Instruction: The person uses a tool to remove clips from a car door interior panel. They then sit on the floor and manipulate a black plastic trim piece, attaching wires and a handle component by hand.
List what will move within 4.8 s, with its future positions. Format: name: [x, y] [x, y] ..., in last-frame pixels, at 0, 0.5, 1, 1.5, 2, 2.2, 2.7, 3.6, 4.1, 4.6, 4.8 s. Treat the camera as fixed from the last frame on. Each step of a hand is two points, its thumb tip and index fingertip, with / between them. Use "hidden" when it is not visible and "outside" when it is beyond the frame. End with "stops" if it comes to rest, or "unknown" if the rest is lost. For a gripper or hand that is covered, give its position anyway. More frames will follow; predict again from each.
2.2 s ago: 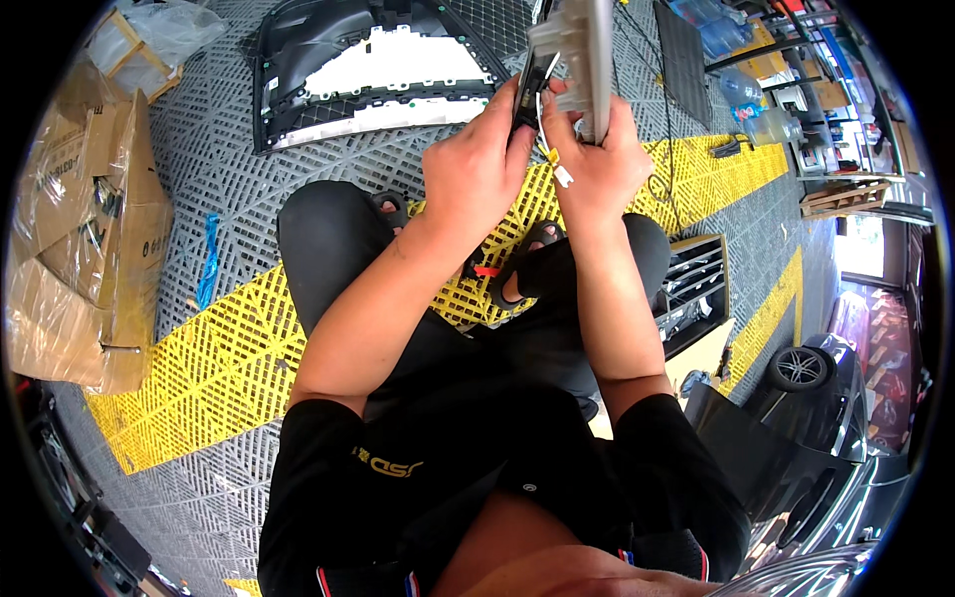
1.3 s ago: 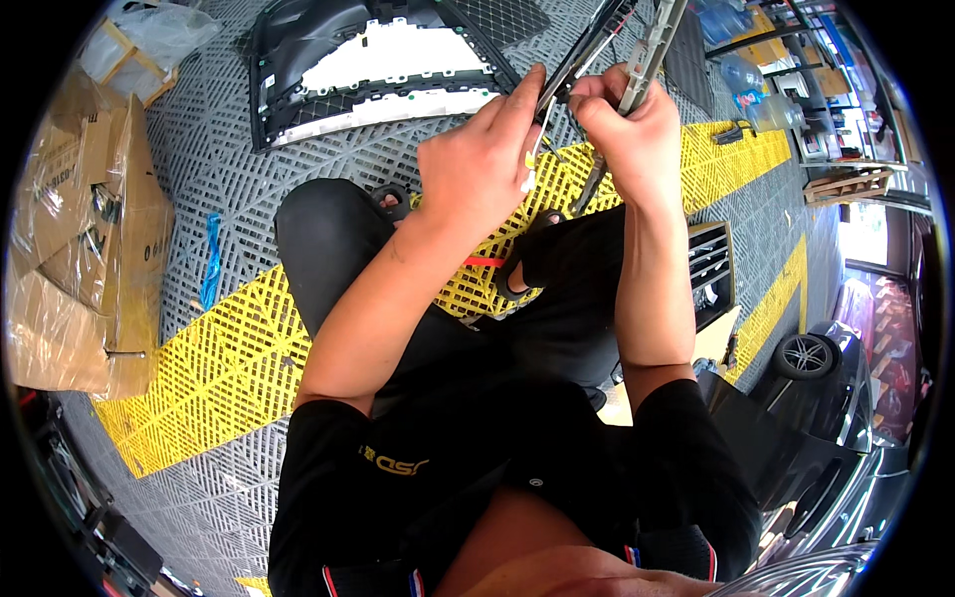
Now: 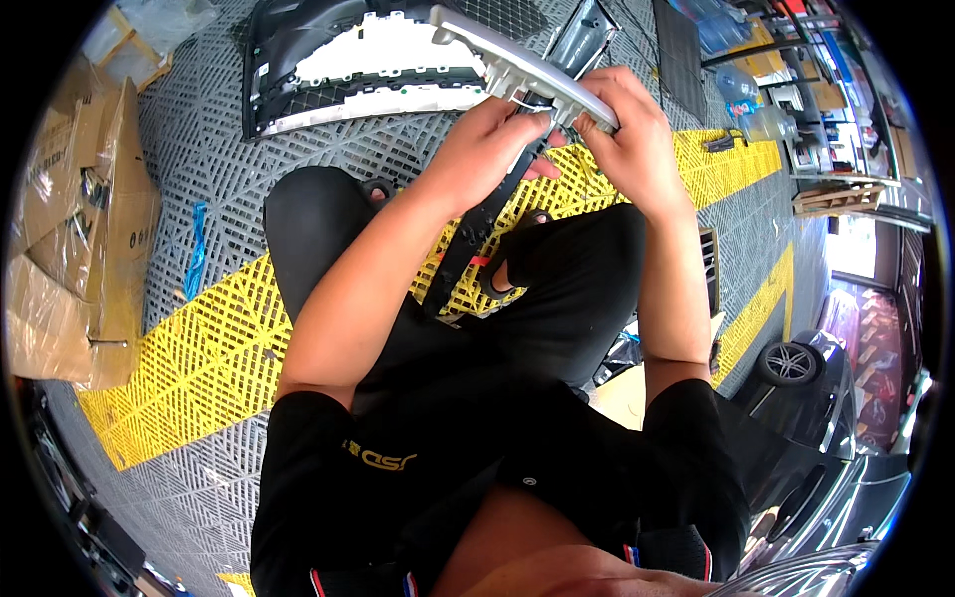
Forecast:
long glossy black trim piece with white wire: [522, 155] [530, 116] [530, 98] [505, 125] [534, 103] [542, 117] [529, 105] [506, 100] [480, 138] [480, 119] [485, 128]
long silver trim strip: [549, 84] [586, 79] [568, 79] [556, 97] [537, 128] [601, 116] [675, 123] [592, 89] [629, 100] [579, 108] [576, 107]
left hand: [536, 123]/[556, 109] [548, 112]/[551, 120] [540, 108]/[527, 109] [520, 100]/[530, 102] [549, 132]/[538, 106] [558, 135]/[536, 113] [545, 119]/[524, 98] [548, 122]/[527, 99] [459, 55]/[501, 72] [468, 58]/[490, 65] [483, 72]/[500, 75]
right hand: [576, 113]/[573, 91] [562, 104]/[573, 92] [552, 100]/[561, 88] [552, 118]/[545, 86] [558, 99]/[565, 91] [571, 105]/[578, 95] [620, 91]/[621, 91] [545, 102]/[550, 101] [618, 97]/[614, 77] [564, 115]/[542, 104] [565, 110]/[540, 103]

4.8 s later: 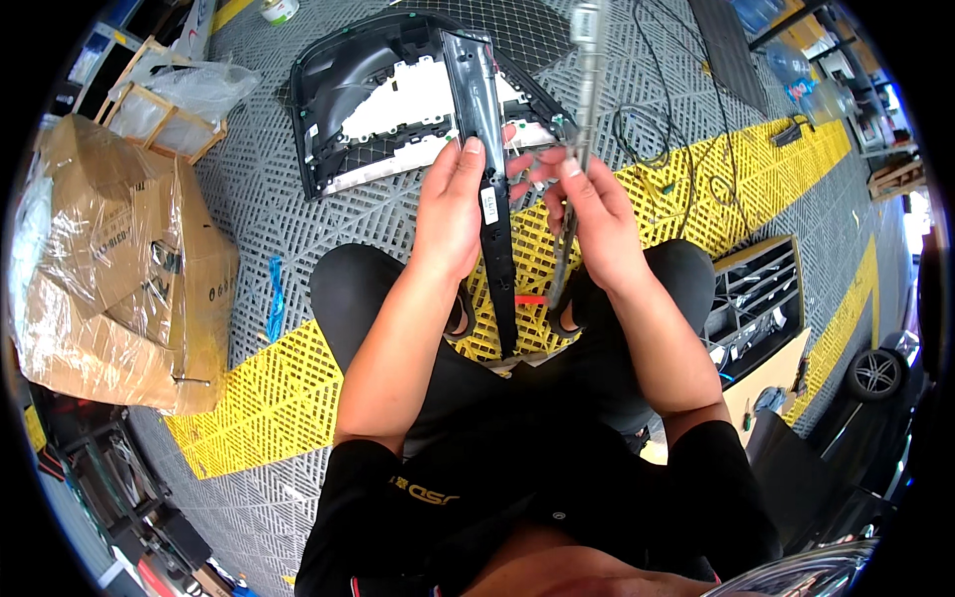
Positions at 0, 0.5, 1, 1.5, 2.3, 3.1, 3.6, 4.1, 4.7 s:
long glossy black trim piece with white wire: [491, 194] [529, 204] [525, 210] [518, 204] [491, 179] [494, 182] [485, 203] [432, 204] [399, 199]
long silver trim strip: [580, 154] [615, 148] [624, 157] [613, 162] [534, 167] [521, 173] [512, 204] [448, 189] [405, 178]
left hand: [472, 138]/[500, 131] [541, 189]/[551, 173] [536, 191]/[546, 181] [522, 169]/[536, 166] [447, 132]/[496, 130] [466, 140]/[505, 136] [490, 152]/[481, 134] [360, 129]/[379, 118] [288, 152]/[307, 136]
right hand: [567, 161]/[543, 156] [586, 134]/[579, 120] [581, 149]/[583, 137] [616, 142]/[580, 134] [542, 188]/[526, 169] [526, 188]/[520, 172] [514, 187]/[506, 172] [529, 233]/[525, 226] [545, 217]/[530, 223]

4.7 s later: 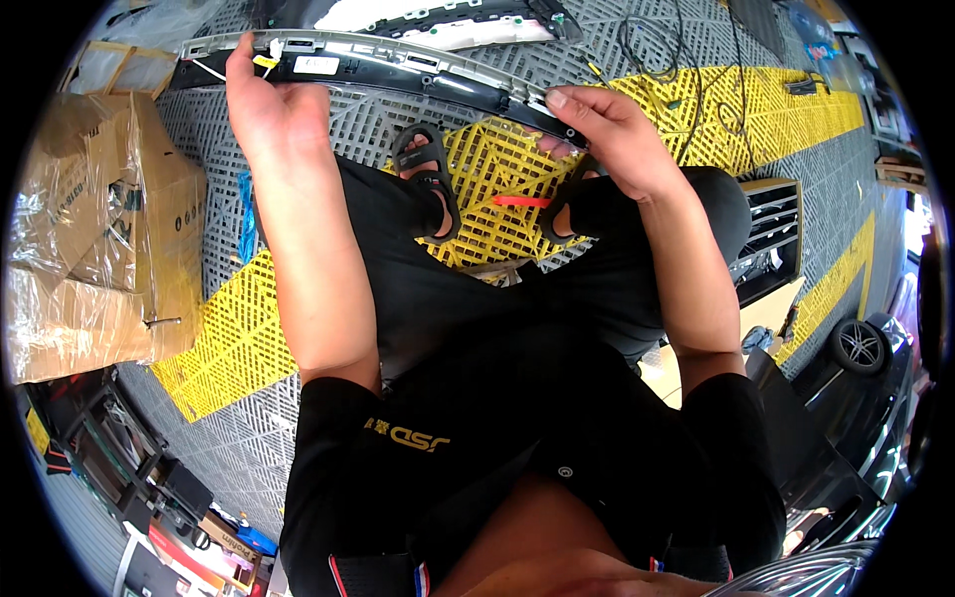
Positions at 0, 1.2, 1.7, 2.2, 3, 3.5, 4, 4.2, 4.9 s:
long glossy black trim piece with white wire: [373, 75] [369, 33] [403, 24] [552, 69] [585, 69] [541, 79] [559, 68] [552, 63] [530, 81]
long silver trim strip: [380, 51] [413, 24] [436, 12] [586, 68] [615, 82] [576, 89] [590, 80] [581, 79] [564, 89]
left hand: [241, 42]/[264, 23] outside outside [582, 102]/[547, 78] [582, 156]/[560, 104] [587, 102]/[564, 69] [578, 113]/[549, 88] [569, 120]/[551, 92] [575, 101]/[554, 44]
right hand: [552, 97]/[532, 106] [495, 103]/[479, 94] [510, 114]/[494, 100] [597, 18]/[557, 11] [704, 15]/outside [648, 18]/[619, 1] [628, 28]/[621, 11] [672, 32]/outside [575, 68]/[578, 35]

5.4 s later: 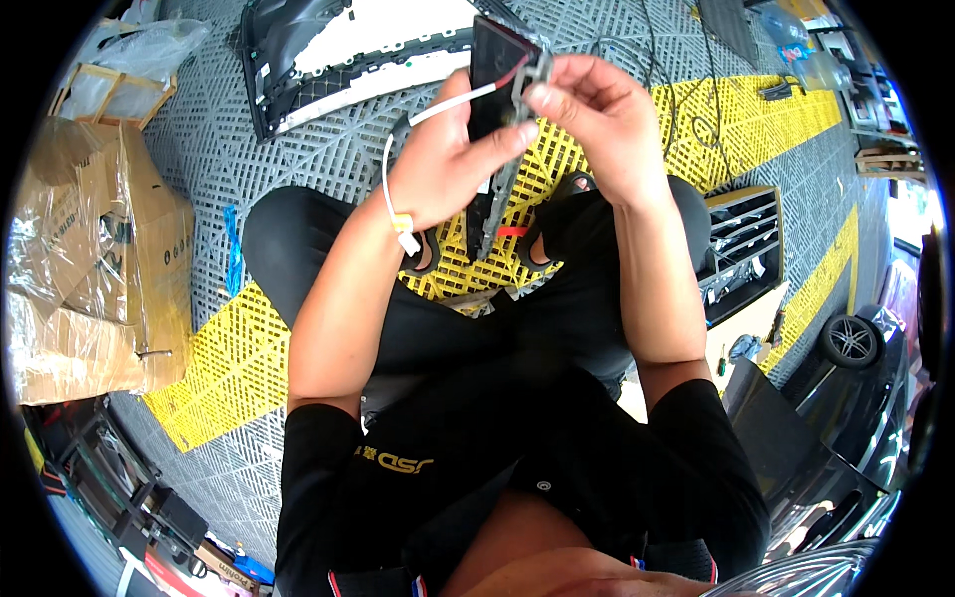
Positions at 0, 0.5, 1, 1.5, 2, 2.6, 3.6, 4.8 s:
long glossy black trim piece with white wire: [486, 127] [345, 139] [416, 91] [385, 108] [390, 75] [318, 98] [264, 128] [347, 81]
long silver trim strip: [515, 142] [354, 113] [449, 85] [405, 91] [418, 63] [324, 86] [272, 153] [328, 99]
left hand: [530, 124]/[518, 74] [211, 66]/[234, 42] [443, 64]/[436, 60] [366, 40]/[370, 32] [447, 67]/[432, 32] [226, 72]/[284, 27] [171, 131]/[213, 70] [321, 48]/[355, 28]
right hand: [536, 94]/[532, 71] [485, 163]/[465, 164] [481, 145]/[457, 135] [479, 198]/[448, 166] [472, 191]/[442, 165] [454, 213]/[436, 149] [465, 191]/[465, 174] [493, 184]/[500, 137]

